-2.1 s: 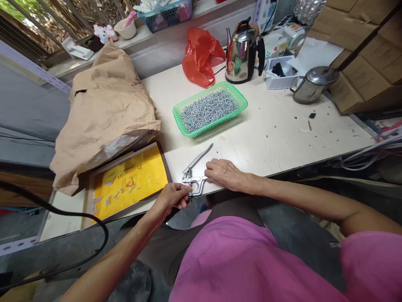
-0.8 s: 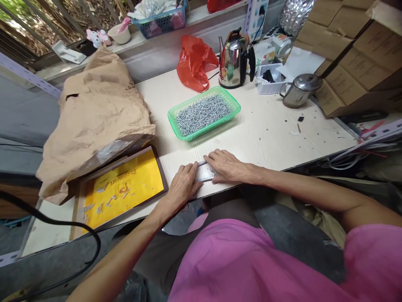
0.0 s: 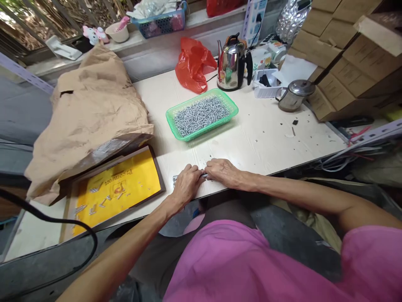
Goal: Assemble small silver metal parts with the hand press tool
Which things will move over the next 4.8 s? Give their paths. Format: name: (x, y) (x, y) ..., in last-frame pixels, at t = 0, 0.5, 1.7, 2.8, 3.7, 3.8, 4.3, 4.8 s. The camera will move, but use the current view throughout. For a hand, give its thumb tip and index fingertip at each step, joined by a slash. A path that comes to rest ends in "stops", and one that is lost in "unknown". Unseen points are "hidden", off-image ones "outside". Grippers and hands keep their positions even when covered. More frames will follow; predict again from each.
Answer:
silver hand press pliers: (202, 176) (203, 176) (191, 193) (192, 186) stops
left hand: (204, 178)/(204, 177) (205, 184)/(208, 172) (165, 193)/(170, 186) (182, 191)/(179, 189) (186, 193)/(180, 193) (186, 193)/(180, 194) (186, 194)/(181, 195) (177, 194)/(176, 196)
right hand: (207, 175)/(210, 175) (209, 172)/(208, 170) (172, 144)/(166, 140) (207, 189)/(208, 188) (207, 188)/(208, 188) stops

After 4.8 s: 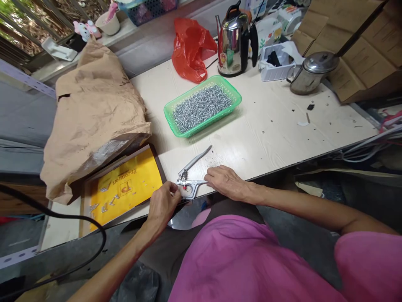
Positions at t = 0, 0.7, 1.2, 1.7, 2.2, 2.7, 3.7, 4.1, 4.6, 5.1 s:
small silver metal pin: (180, 190) (181, 191) (184, 192) (185, 191) (186, 189) (187, 191) (186, 192) (187, 191) stops
left hand: (180, 192)/(179, 193) (182, 188)/(181, 192) (188, 191)/(183, 198) (191, 191)/(184, 196) (193, 191)/(184, 196) (193, 189)/(186, 196) (190, 192)/(184, 201) (194, 191)/(184, 196) (194, 191)/(184, 196) (189, 186)/(187, 182)
right hand: (209, 182)/(210, 184) (209, 180)/(208, 184) (209, 176)/(208, 181) (209, 177)/(208, 179) (209, 175)/(209, 180) (212, 176)/(210, 180) (211, 178)/(209, 182) (207, 180)/(207, 174) (204, 182)/(195, 159) (203, 179)/(196, 167)

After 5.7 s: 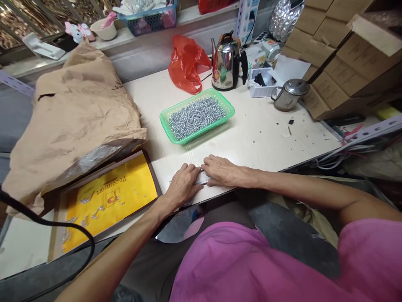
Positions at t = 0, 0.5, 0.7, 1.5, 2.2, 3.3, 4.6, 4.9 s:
silver hand press pliers: (200, 177) (199, 180) (200, 181) (183, 181) (180, 209) (188, 192) (190, 189) (190, 187)
left hand: (201, 186)/(202, 171) (200, 182)/(200, 180) (204, 191)/(205, 178) (213, 205)/(215, 189) (89, 222)/(97, 217) (179, 200)/(176, 208) (182, 200)/(174, 212) (187, 196)/(186, 191)

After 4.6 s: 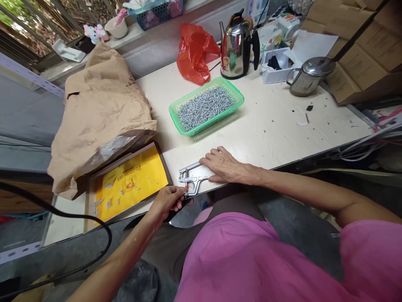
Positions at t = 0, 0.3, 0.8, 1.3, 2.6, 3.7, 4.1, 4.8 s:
silver hand press pliers: (197, 177) (197, 175) (207, 168) (210, 164) (200, 161) (201, 177) (204, 180) (183, 187)
left hand: (190, 187)/(183, 198) (194, 184)/(194, 179) (206, 178)/(207, 163) (209, 166)/(207, 165) (233, 191)/(226, 172) (235, 193)/(226, 173) (172, 188)/(176, 176) (112, 198)/(122, 197)
right hand: (210, 178)/(205, 166) (210, 178)/(206, 167) (214, 176)/(212, 162) (214, 162)/(216, 163) unknown

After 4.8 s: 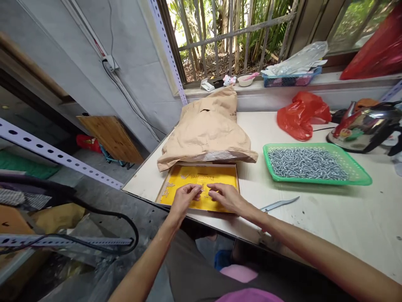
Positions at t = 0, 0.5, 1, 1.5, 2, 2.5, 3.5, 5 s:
silver hand press pliers: (269, 220) (269, 220) (269, 220) (279, 227) (281, 221) (282, 221) (286, 221) (306, 227)
small silver metal pin: (202, 189) (198, 193) (203, 189) (242, 206) (272, 226) (274, 227) (274, 229) hidden
left hand: (201, 186)/(201, 189) (199, 187)/(199, 190) (204, 186)/(201, 185) (246, 207)/(240, 203) (280, 228)/(264, 231) (285, 234)/(264, 233) (286, 235)/(266, 234) (300, 231)/(296, 225)
right hand: (209, 192)/(207, 195) (195, 192)/(199, 197) (205, 185)/(205, 190) (258, 201)/(254, 201) (310, 239)/(305, 238) (316, 238)/(308, 239) (303, 232)/(297, 209) (312, 234)/(311, 235)

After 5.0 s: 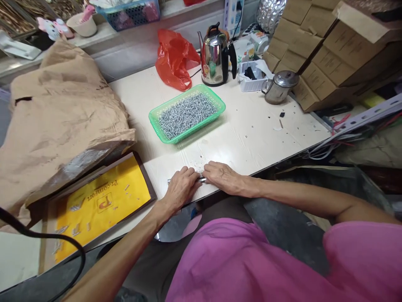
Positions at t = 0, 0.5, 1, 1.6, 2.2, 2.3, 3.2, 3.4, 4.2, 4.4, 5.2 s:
silver hand press pliers: (200, 179) (197, 179) (179, 194) (175, 199) (180, 194) (181, 192) (185, 183) (186, 183) (186, 183) (186, 182) (199, 174)
small silver metal pin: hidden hidden hidden hidden (126, 192) (132, 190) (179, 196) (179, 197) (180, 200) (180, 198) hidden
left hand: (201, 183)/(199, 179) (200, 188)/(201, 177) (216, 203)/(214, 189) (121, 193)/(125, 191) (124, 193)/(127, 193) (134, 191)/(137, 191) (184, 193)/(177, 203) (185, 195)/(178, 203) (186, 195)/(178, 207) (182, 195)/(179, 204) (199, 182)/(198, 170)
right hand: (206, 180)/(208, 180) (205, 184)/(205, 175) (183, 177)/(183, 175) (156, 155)/(156, 157) (199, 193)/(205, 191) (200, 193)/(205, 192) (204, 176)/(204, 181) (204, 178)/(203, 181) (201, 180)/(196, 164) (201, 180)/(200, 167) (205, 180)/(204, 170)

